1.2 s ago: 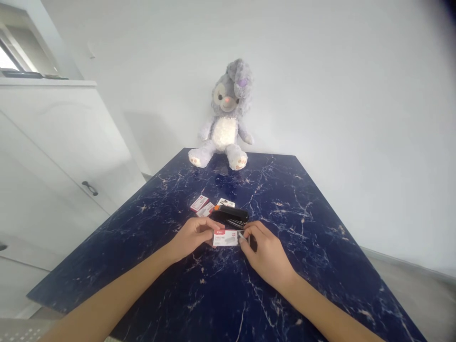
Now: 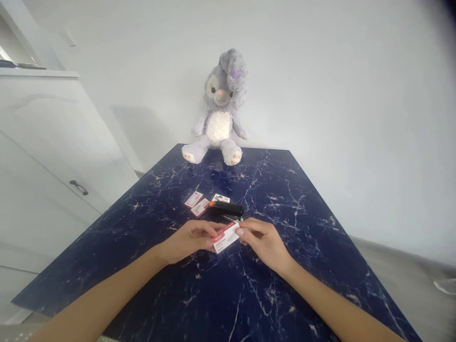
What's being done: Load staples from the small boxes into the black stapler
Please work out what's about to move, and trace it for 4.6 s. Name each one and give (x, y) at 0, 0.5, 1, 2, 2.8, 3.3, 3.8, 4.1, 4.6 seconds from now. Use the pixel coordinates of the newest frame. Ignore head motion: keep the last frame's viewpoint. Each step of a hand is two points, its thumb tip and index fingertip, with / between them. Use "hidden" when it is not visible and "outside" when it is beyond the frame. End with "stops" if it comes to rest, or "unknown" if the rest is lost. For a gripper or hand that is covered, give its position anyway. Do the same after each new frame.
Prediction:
black stapler with orange button: (226, 210) (226, 210) (226, 210) (229, 211) (227, 210) (229, 211) (227, 213) (235, 219) (240, 222)
red and white staple box: (225, 237) (219, 231) (193, 229) hidden hidden hidden hidden (189, 229) (189, 229)
silver strip of staples: hidden hidden (241, 216) (237, 225) (248, 218) (251, 219) hidden hidden hidden
left hand: (214, 241)/(216, 238) (212, 228)/(219, 223) (192, 211)/(195, 201) (212, 212)/(213, 208) (209, 211)/(211, 204) (211, 213)/(214, 199) (217, 222)/(221, 206) (231, 234)/(232, 211) (198, 211)/(197, 197)
right hand: (238, 230)/(232, 229) (233, 237)/(228, 235) (246, 219)/(245, 218) (240, 228)/(238, 227) (253, 220)/(250, 218) (259, 226)/(258, 210) (243, 238)/(244, 206) (246, 233)/(248, 201) (251, 229)/(250, 202)

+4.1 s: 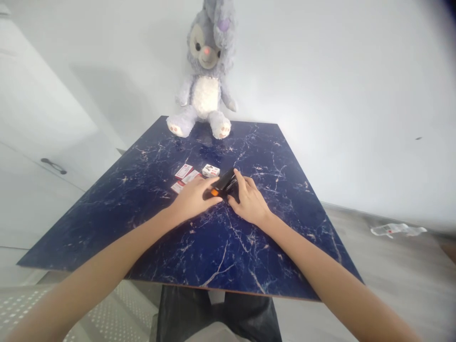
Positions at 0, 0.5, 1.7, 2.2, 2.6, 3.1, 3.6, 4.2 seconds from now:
red and white staple box: (177, 188) (177, 188) hidden hidden hidden (185, 209) (212, 194) (213, 195)
red and white staple box: (184, 171) (184, 170) (212, 200) (213, 196) (213, 195) (213, 196) hidden hidden
red and white staple box: (190, 177) (192, 177) (211, 211) (211, 209) (212, 208) (212, 206) hidden hidden
left hand: (220, 198)/(220, 179) (188, 181)/(187, 169) (212, 215)/(221, 187) (214, 210)/(221, 177) (215, 211)/(221, 176) (183, 220)/(202, 188) (215, 207)/(219, 176) (211, 185)/(214, 174)
right hand: (233, 197)/(235, 169) (237, 194)/(237, 171) (238, 194)/(237, 171) (233, 206)/(229, 176) stops

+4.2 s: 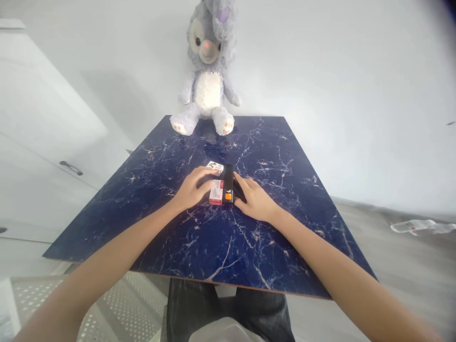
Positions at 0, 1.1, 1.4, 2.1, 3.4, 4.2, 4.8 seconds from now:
black stapler with orange button: (228, 184) (232, 183) (278, 168) (298, 167) stops
red and white staple box: (216, 192) (220, 189) (267, 173) (285, 168) stops
small white box with dark print: (215, 168) (222, 173) (263, 160) (278, 158) stops
left hand: (213, 181)/(217, 171) (220, 205)/(215, 159) (268, 189)/(259, 148) (200, 159)/(197, 168) (204, 162)/(201, 167) (205, 164)/(202, 171) (205, 164)/(203, 171)
right hand: (237, 198)/(232, 172) (244, 193)/(238, 170) (288, 175)/(280, 158) (227, 158)/(227, 156) (210, 161)/(214, 167) stops

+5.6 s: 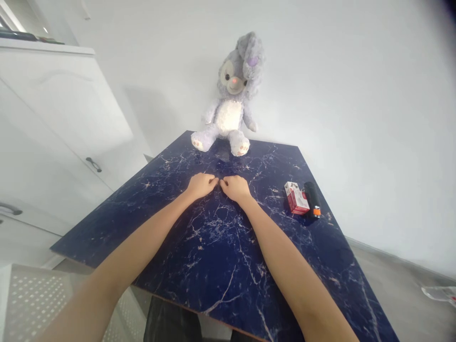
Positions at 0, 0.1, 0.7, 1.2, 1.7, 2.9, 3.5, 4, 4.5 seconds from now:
black stapler with orange button: (313, 200) (313, 200) (312, 200) (259, 189) (191, 181) (201, 185) (206, 185) stops
red and white staple box: (299, 199) (299, 199) (297, 200) (248, 192) (187, 177) (187, 176) (180, 165) (181, 159) (182, 163)
small white box with dark print: (291, 187) (291, 187) (291, 188) (245, 181) (192, 169) (198, 169) stops
left hand: (217, 179)/(212, 188) (215, 176)/(211, 186) (217, 180)/(211, 189) (203, 183)/(204, 191) (182, 173)/(185, 174) (184, 185)/(184, 169) (178, 168)/(176, 162) (176, 164)/(177, 157) (179, 165)/(176, 162)
right hand: (223, 182)/(225, 188) (223, 180)/(225, 186) (301, 201)/(303, 199) (253, 190)/(254, 186) (200, 176)/(206, 169) (221, 188)/(215, 179) (228, 179)/(226, 177) (233, 183)/(228, 180) (237, 195)/(237, 193)

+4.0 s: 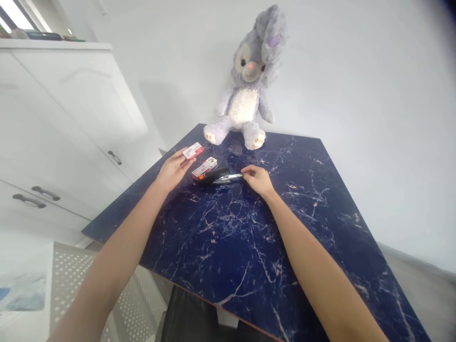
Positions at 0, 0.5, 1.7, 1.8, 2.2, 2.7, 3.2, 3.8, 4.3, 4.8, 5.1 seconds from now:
red and white staple box: (193, 151) (195, 155) (215, 169) (214, 168) (209, 167) (214, 164) (199, 156) hidden hidden hidden hidden
silver strip of staples: (237, 176) hidden (228, 160) (226, 159) hidden hidden hidden hidden hidden hidden hidden
left hand: (188, 156)/(189, 150) (192, 158)/(188, 154) (213, 169)/(203, 169) (213, 169)/(203, 169) (209, 168)/(202, 166) (208, 168)/(208, 162) (196, 157)/(194, 156) (210, 184)/(212, 168) (212, 185)/(215, 169) stops
right hand: (246, 176)/(241, 173) (250, 190)/(251, 188) (230, 152)/(232, 158) (230, 154)/(231, 160) (227, 156)/(226, 160) (227, 158)/(224, 156) (239, 162)/(237, 160) (231, 181)/(237, 167) (228, 182)/(234, 167) (224, 186)/(228, 168) (224, 187)/(227, 167)

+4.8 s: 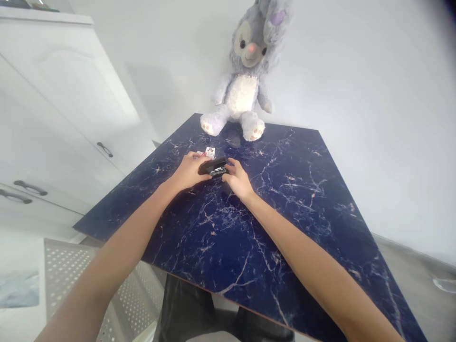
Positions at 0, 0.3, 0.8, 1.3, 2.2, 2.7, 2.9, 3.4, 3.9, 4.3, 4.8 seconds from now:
red and white staple box: hidden hidden (194, 162) (194, 163) (184, 175) (184, 175) (184, 175) (184, 175) (184, 175) (184, 175) (189, 179)
red and white staple box: (192, 161) (192, 161) (192, 161) (192, 161) (192, 161) (192, 161) (192, 161) (192, 161) (192, 161) (192, 161) (210, 175)
left hand: (211, 177)/(213, 162) (211, 177)/(213, 162) (197, 163)/(195, 156) (201, 167)/(201, 165) (222, 172)/(214, 180) (251, 190)/(253, 182) (250, 190)/(253, 183) (250, 190)/(253, 182) (250, 190)/(253, 181) (239, 178)/(245, 171) (215, 158)/(218, 158)
right hand: (223, 178)/(226, 159) (223, 179)/(226, 159) (225, 176)/(228, 158) (225, 176)/(225, 163) (230, 178)/(232, 179) (258, 187)/(257, 178) stops

